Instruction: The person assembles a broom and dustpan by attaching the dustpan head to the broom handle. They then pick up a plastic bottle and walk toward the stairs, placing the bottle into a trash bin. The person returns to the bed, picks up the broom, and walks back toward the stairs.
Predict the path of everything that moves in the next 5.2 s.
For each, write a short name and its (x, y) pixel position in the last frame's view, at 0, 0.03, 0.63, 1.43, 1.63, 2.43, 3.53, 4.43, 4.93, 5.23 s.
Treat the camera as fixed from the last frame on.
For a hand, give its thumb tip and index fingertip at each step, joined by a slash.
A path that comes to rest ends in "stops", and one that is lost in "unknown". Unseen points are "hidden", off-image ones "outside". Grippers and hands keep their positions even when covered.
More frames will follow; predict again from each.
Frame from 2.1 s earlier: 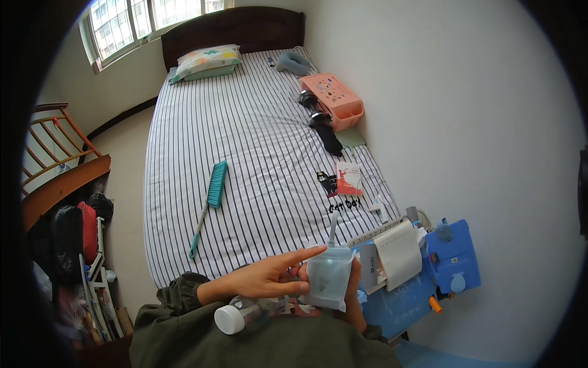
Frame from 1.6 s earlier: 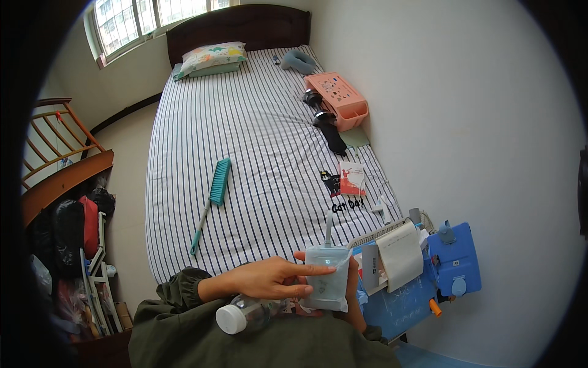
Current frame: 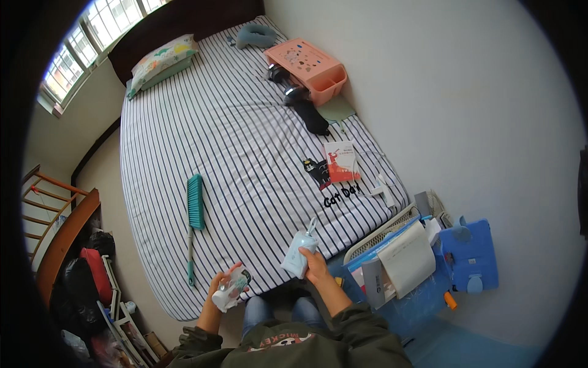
light blue power bank: (300, 254) (300, 251) (286, 209) (286, 209) (286, 209) (293, 217) (240, 273) (244, 306) (253, 308) (256, 310)
clear plastic bottle with white cap: (231, 288) (236, 281) (236, 234) (231, 203) stops
white charging cable: hidden hidden (359, 177) (308, 172) (278, 235) (295, 226) (252, 299) (267, 328) (278, 323) (282, 323)
white tissue: hidden hidden hidden (252, 254) (259, 230) hidden hidden hidden hidden hidden
left hand: (227, 273)/(239, 266) (230, 268)/(241, 262) (233, 225)/(235, 232) (252, 230)/(260, 236) (263, 203)/(275, 208) (295, 229)/(283, 213) (252, 286)/(231, 253) (248, 313)/(233, 285) (252, 318)/(242, 288) (255, 318)/(248, 290)
right hand: (300, 250)/(298, 242) (299, 246)/(298, 239) (316, 216)/(316, 215) (294, 206)/(295, 205) (279, 239)/(282, 241) (318, 211)/(311, 208) (271, 293)/(268, 285) (281, 321)/(287, 321) (286, 322)/(286, 318) (287, 323)/(285, 319)

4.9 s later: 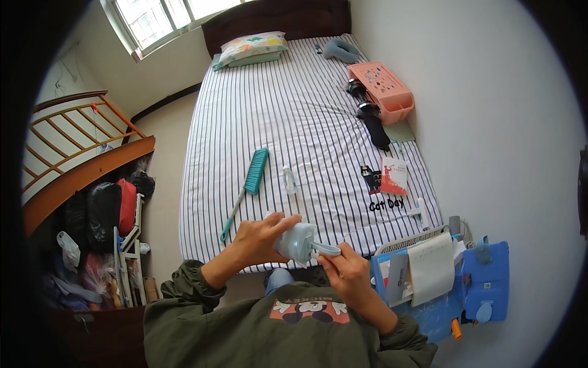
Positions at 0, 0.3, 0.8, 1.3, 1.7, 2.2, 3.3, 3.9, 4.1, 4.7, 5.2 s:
light blue power bank: (297, 242) (299, 245) (305, 246) (322, 254) (323, 253) (341, 210) (363, 189) (366, 192) stops
clear plastic bottle with white cap: (290, 180) (290, 180) (290, 180) (290, 180) (290, 180) (290, 180) (290, 180) (288, 179) (290, 180) (290, 210) (289, 211)
white charging cable: (318, 256) (318, 260) (337, 262) (343, 270) (342, 270) (335, 260) (311, 243) (315, 247) stops
white tissue: hidden hidden hidden hidden hidden (293, 266) (283, 244) (283, 208) (284, 207) (292, 250) (309, 259)
left hand: (288, 257)/(296, 219) (290, 259)/(300, 223) (288, 255)/(311, 224) (302, 260)/(333, 228) (301, 258)/(333, 226) (318, 250)/(321, 232) (289, 229)/(289, 230) (290, 189)/(277, 194) (293, 193)/(282, 194) (296, 226)/(287, 223) (284, 228)/(286, 229)
right hand: (323, 260)/(324, 256) (322, 264)/(323, 258) (354, 247)/(343, 242) (335, 245)/(323, 237) (336, 245)/(324, 235) (354, 227)/(345, 217) (358, 200)/(361, 197) (365, 214)/(369, 214) (333, 233)/(334, 231) (287, 249)/(291, 244) (315, 263)/(311, 258)

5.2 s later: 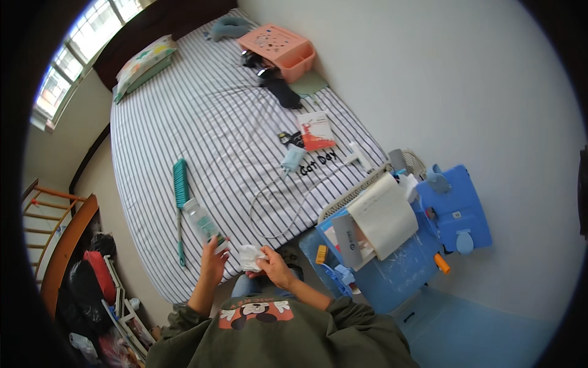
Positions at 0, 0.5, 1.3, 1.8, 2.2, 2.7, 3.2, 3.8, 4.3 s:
clear plastic bottle with white cap: (204, 224) (160, 282) outside (120, 350) (89, 307) (61, 243) (54, 198) (52, 165) (52, 176)
white tissue: (251, 258) (298, 285) (154, 292) (119, 270) (101, 256) hidden hidden hidden hidden
left hand: (213, 239)/(217, 237) (177, 289)/(171, 281) outside (119, 348)/(118, 347) (87, 309)/(85, 307) (58, 247)/(58, 242) (49, 195)/(49, 194) (48, 164)/(48, 165) (46, 170)/(46, 176)
right hand: (258, 259)/(253, 255) (292, 270)/(294, 281) (150, 291)/(158, 293) (157, 258)/(166, 256) (100, 254)/(100, 254) (123, 233)/(126, 234) (112, 170)/(113, 168) (90, 142)/(93, 141) (77, 139)/(78, 137)

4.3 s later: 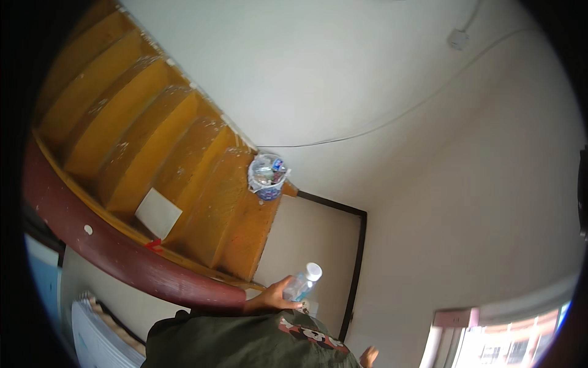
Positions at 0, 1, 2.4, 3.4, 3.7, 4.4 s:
clear plastic bottle with white cap: (302, 283) (252, 248) (260, 176) hidden hidden hidden
left hand: (299, 307)/(300, 282) (271, 228)/(243, 228) (311, 272)/(309, 280) outside outside outside
right hand: (354, 340)/(356, 342) (278, 183)/(280, 182) (268, 176)/(263, 172) (259, 324)/(260, 319) (230, 335)/(231, 332) (118, 326)/(119, 324)

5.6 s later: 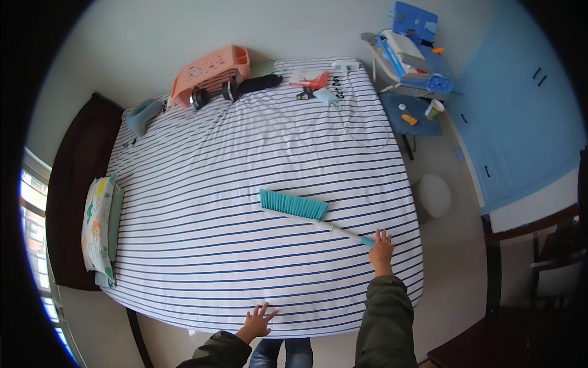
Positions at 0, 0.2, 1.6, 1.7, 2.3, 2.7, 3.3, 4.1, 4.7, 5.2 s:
teal long-handled brush: (314, 215) (319, 219) (294, 250) (294, 255) (304, 305) (347, 328) (407, 306) (487, 304) (522, 297) (523, 204)
left hand: (272, 330)/(277, 312) (272, 338)/(279, 319) (260, 336)/(270, 320) (258, 336)/(270, 320) (245, 340)/(245, 332) (212, 306)/(210, 305) (347, 313)/(344, 308) (464, 261)/(460, 261) (505, 260)/(503, 262) (510, 215)/(503, 221)
right hand: (375, 247)/(380, 231) (360, 260)/(365, 251) (306, 318)/(311, 321) (305, 322)/(311, 324) outside/(298, 367) outside (394, 346)/(388, 348) outside (508, 308)/(509, 311) (515, 233)/(514, 237)

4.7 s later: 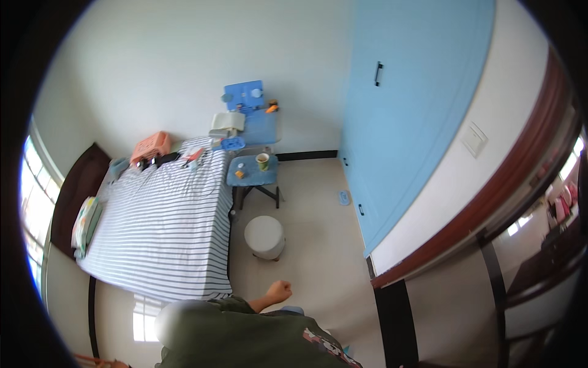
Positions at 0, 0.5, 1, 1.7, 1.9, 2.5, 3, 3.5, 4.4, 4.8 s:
teal long-handled brush: (346, 351) (323, 235) (305, 202) (310, 199) (309, 203) (311, 197) (309, 164) (283, 138) (203, 150) (203, 142)
light blue oval plastic piece: (345, 198) (345, 198) (345, 198) (345, 198) (345, 198) (341, 194) (330, 160) (323, 134) (255, 135) (250, 130)
left hand: (289, 291)/(285, 292) (313, 244)/(313, 252) (312, 210)/(309, 213) (322, 206)/(320, 207) (322, 208)/(321, 208) (322, 202)/(321, 202) (316, 175)/(315, 179) (291, 158)/(290, 162) (231, 145)/(233, 147) (239, 135)/(232, 141)
right hand: (355, 362)/(357, 367) (334, 266)/(334, 271) (324, 218)/(325, 225) (345, 212)/(348, 209) (343, 212)/(346, 208) (340, 202)/(342, 200) (335, 167)/(337, 162) (330, 130)/(332, 130) (271, 128)/(264, 125) (267, 127)/(261, 124)

